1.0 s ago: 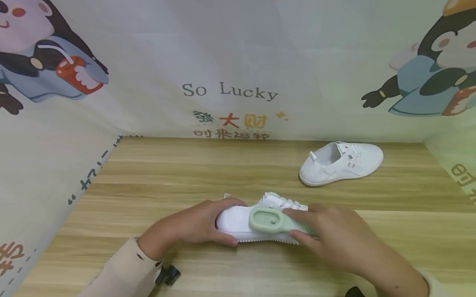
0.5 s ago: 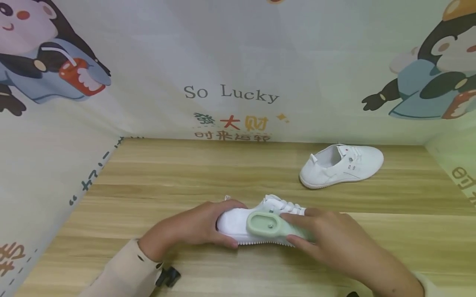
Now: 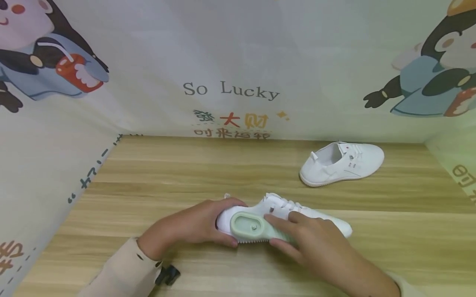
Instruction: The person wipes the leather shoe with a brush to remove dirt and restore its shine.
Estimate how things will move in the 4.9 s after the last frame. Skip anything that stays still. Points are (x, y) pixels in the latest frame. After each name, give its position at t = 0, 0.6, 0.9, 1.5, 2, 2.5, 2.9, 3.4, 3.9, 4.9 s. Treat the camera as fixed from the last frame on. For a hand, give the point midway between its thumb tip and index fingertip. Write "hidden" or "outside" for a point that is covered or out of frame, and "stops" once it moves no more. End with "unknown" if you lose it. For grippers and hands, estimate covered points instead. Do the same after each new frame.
light green shoe brush: (261, 228) (265, 226) (273, 224) (287, 223) (279, 225) (267, 225) (258, 227) (269, 225) (282, 223) (262, 229)
right hand: (259, 225) (263, 224) (270, 220) (283, 217) (276, 220) (270, 221) (261, 225) (269, 221) (282, 218) (264, 225)

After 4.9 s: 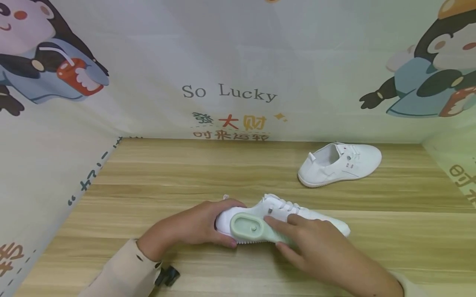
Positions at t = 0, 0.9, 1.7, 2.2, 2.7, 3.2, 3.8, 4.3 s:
light green shoe brush: (261, 229) (271, 226) (287, 224) (268, 230) (262, 230) (279, 228) (309, 230) (289, 230)
right hand: (263, 225) (272, 221) (287, 218) (269, 225) (263, 226) (278, 222) (308, 224) (288, 226)

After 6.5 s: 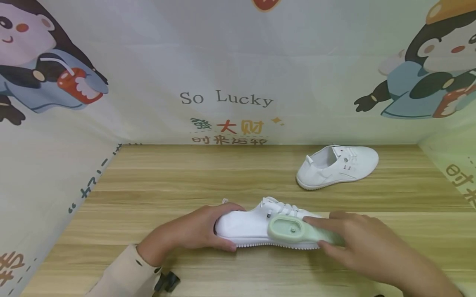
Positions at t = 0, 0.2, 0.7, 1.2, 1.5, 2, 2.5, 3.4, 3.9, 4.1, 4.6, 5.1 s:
white lace-up leather shoe: (266, 222) (276, 215) (277, 214) (265, 221) (268, 223) (271, 223) (274, 212) (265, 220) (275, 224) stops
light green shoe brush: (300, 230) (288, 233) (286, 232) (297, 229) (303, 230) (308, 229) (290, 231) (297, 231) (316, 230) (318, 225) (325, 221) (313, 224)
right hand: (300, 226) (288, 227) (285, 227) (296, 226) (303, 226) (308, 225) (291, 226) (297, 226) (314, 226) (315, 222) (322, 220) (311, 222)

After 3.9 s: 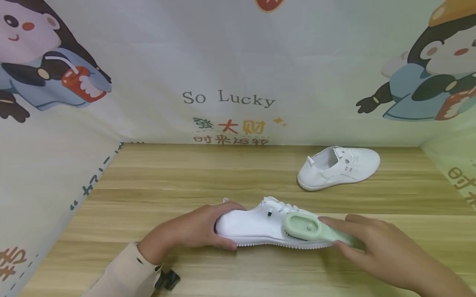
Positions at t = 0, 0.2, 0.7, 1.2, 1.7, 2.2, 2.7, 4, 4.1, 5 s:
white lace-up leather shoe: (276, 224) (276, 224) (275, 222) (274, 223) (274, 223) (270, 222) (266, 214) (263, 224) stops
light green shoe brush: (317, 230) (318, 226) (325, 222) (314, 225) (314, 226) (312, 227) (317, 217) (326, 219) stops
left hand: (237, 223) (237, 222) (236, 221) (236, 221) (237, 222) (232, 220) (226, 211) (215, 217) (213, 220) (217, 220)
right hand: (315, 226) (316, 223) (323, 221) (312, 223) (312, 224) (310, 225) (314, 216) (323, 218) (325, 221) (324, 223)

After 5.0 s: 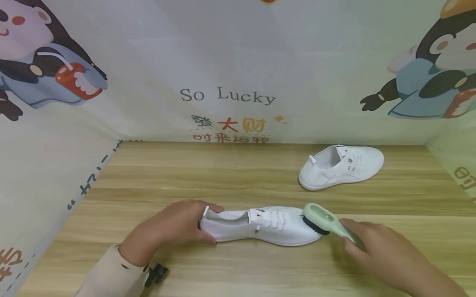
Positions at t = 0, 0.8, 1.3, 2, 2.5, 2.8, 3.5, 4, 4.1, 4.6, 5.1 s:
light green shoe brush: (331, 222) (324, 219) (334, 223) (318, 226) (318, 226) (321, 224) (329, 225) (328, 229) (326, 229) (320, 222) (329, 221)
right hand: (326, 224) (319, 221) (327, 225) (314, 225) (312, 225) (314, 224) (321, 225) (321, 229) (319, 230) (315, 224) (322, 224)

